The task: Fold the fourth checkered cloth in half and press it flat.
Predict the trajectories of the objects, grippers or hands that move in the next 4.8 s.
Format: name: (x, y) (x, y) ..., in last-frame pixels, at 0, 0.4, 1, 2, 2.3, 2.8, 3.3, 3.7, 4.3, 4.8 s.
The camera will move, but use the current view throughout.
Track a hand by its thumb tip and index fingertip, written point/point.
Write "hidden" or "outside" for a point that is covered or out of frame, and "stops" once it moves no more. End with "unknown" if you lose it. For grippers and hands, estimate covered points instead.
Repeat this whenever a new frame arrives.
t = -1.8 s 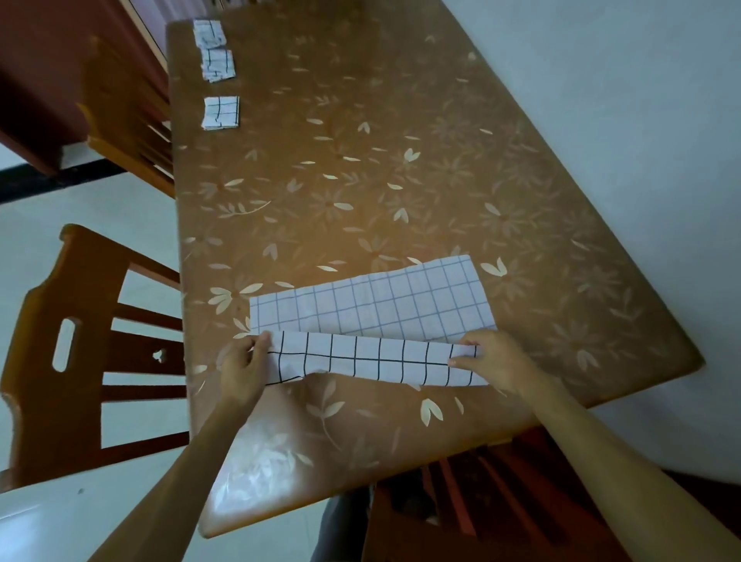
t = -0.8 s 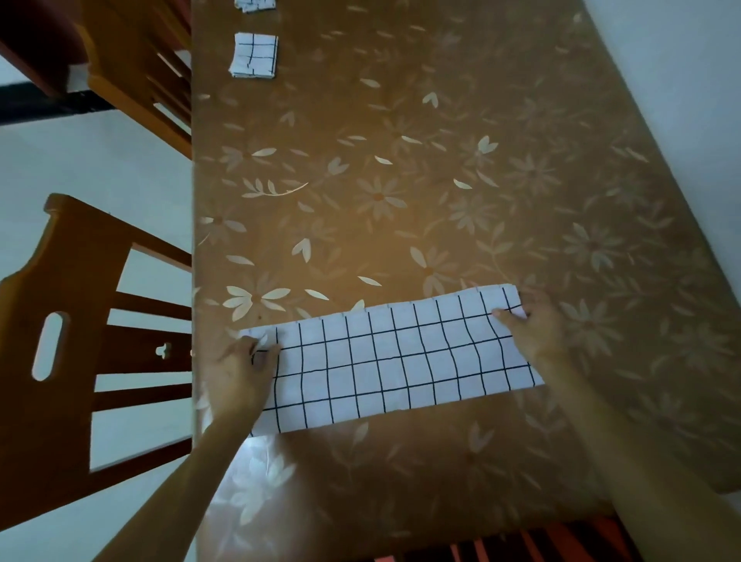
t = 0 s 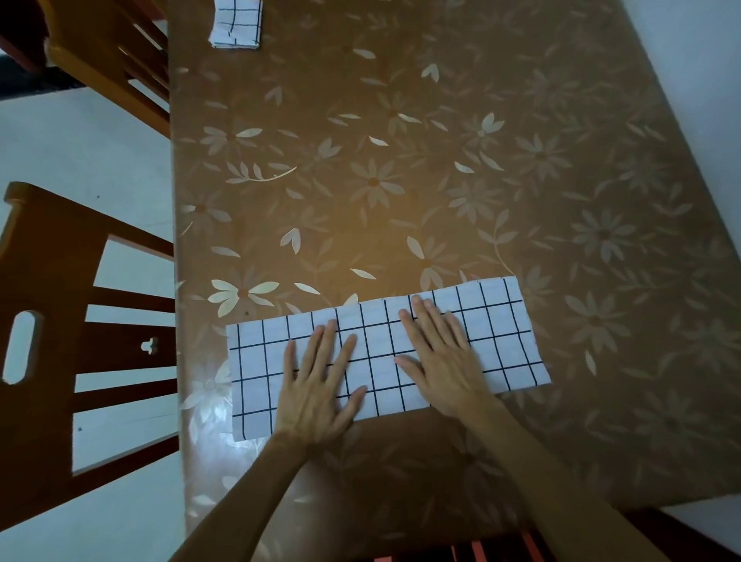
white checkered cloth: (384, 357) (384, 357) (380, 355) (439, 413) (463, 480) (412, 438) (390, 428) stops
left hand: (363, 385)/(347, 335) (332, 401)/(310, 346) (387, 408)/(395, 396) (372, 378)/(424, 376) (381, 390)/(412, 403) (365, 411)/(360, 399) (350, 428)/(339, 355) (350, 407)/(357, 362) (385, 405)/(385, 356) (354, 369)/(365, 328)
right hand: (401, 352)/(410, 309) (436, 343)/(451, 302) (472, 394)/(466, 371) (513, 384)/(525, 330) (506, 428)/(490, 376) (438, 390)/(440, 381) (403, 447)/(402, 386) (399, 458)/(405, 398) (391, 382)/(400, 343) (423, 372)/(418, 333)

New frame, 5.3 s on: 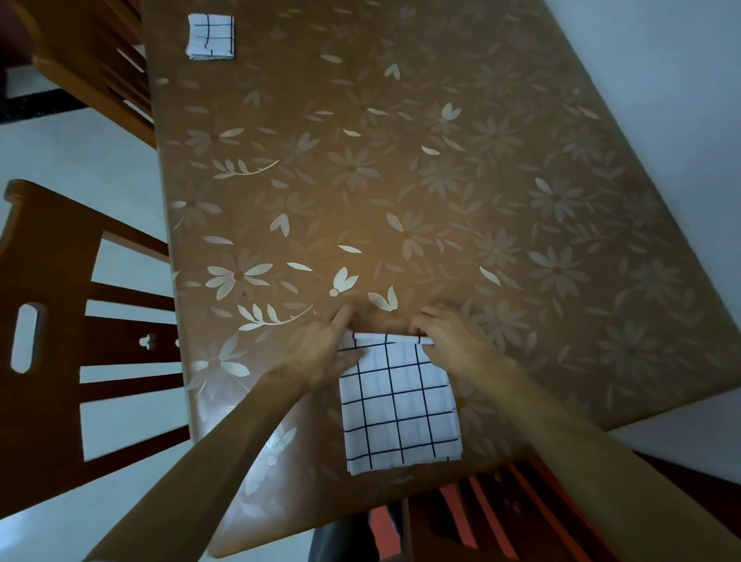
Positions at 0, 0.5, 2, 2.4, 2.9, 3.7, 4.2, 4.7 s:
white checkered cloth: (398, 400) (401, 396) (403, 399) (403, 400) (418, 395) (417, 398) (425, 404) (439, 387)
left hand: (360, 351)/(355, 319) (337, 367)/(348, 357) (356, 394)/(355, 375) (352, 395)/(357, 380) (390, 444)/(398, 423) (388, 430)/(395, 392) (414, 396)/(410, 356) (432, 378)/(432, 369)
right hand: (431, 340)/(416, 334) (446, 371)/(427, 361) (435, 361)/(425, 346) (437, 367)/(416, 356) (484, 430)/(453, 386) (436, 403)/(447, 359) (444, 401)/(457, 354) (459, 385)/(454, 366)

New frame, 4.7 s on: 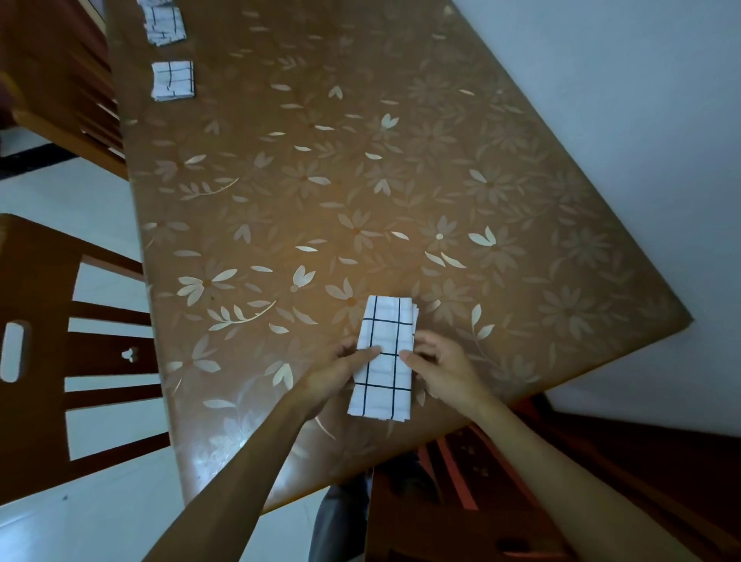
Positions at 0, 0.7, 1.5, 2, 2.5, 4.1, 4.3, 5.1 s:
white checkered cloth: (386, 357) (389, 382) (349, 382) (302, 393) (310, 393) (166, 208) (182, 169) (180, 123)
left hand: (377, 349)/(380, 343) (357, 361)/(377, 359) (350, 384)/(334, 344) (294, 410)/(283, 371) (293, 411)/(302, 382) (152, 203)/(177, 195) (144, 191)/(167, 175) (164, 130)/(188, 125)
right hand: (402, 353)/(398, 337) (423, 357)/(408, 362) (357, 362)/(353, 365) (316, 394)/(314, 350) (321, 417)/(323, 392) (147, 233)/(172, 220) (153, 194)/(172, 184) (153, 121)/(188, 125)

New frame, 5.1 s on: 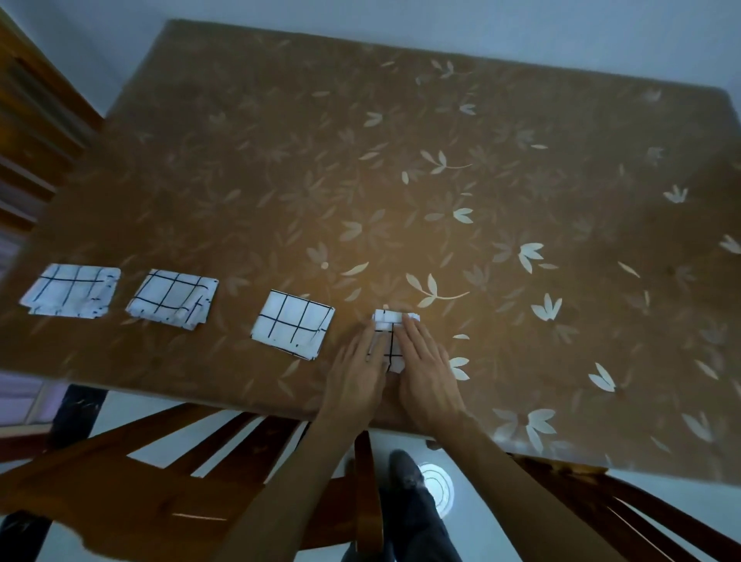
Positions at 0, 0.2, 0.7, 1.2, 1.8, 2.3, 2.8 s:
left hand: (384, 364)/(382, 336) (390, 380)/(392, 345) (384, 386)/(387, 342) (288, 347)/(304, 326) (259, 346)/(274, 326) (158, 307)/(174, 299) (59, 286)/(55, 275)
right hand: (400, 364)/(399, 331) (394, 365)/(391, 335) (404, 353)/(408, 343) (391, 367)/(390, 330) (302, 358)/(303, 326) (144, 338)/(194, 311) (66, 307)/(85, 281)

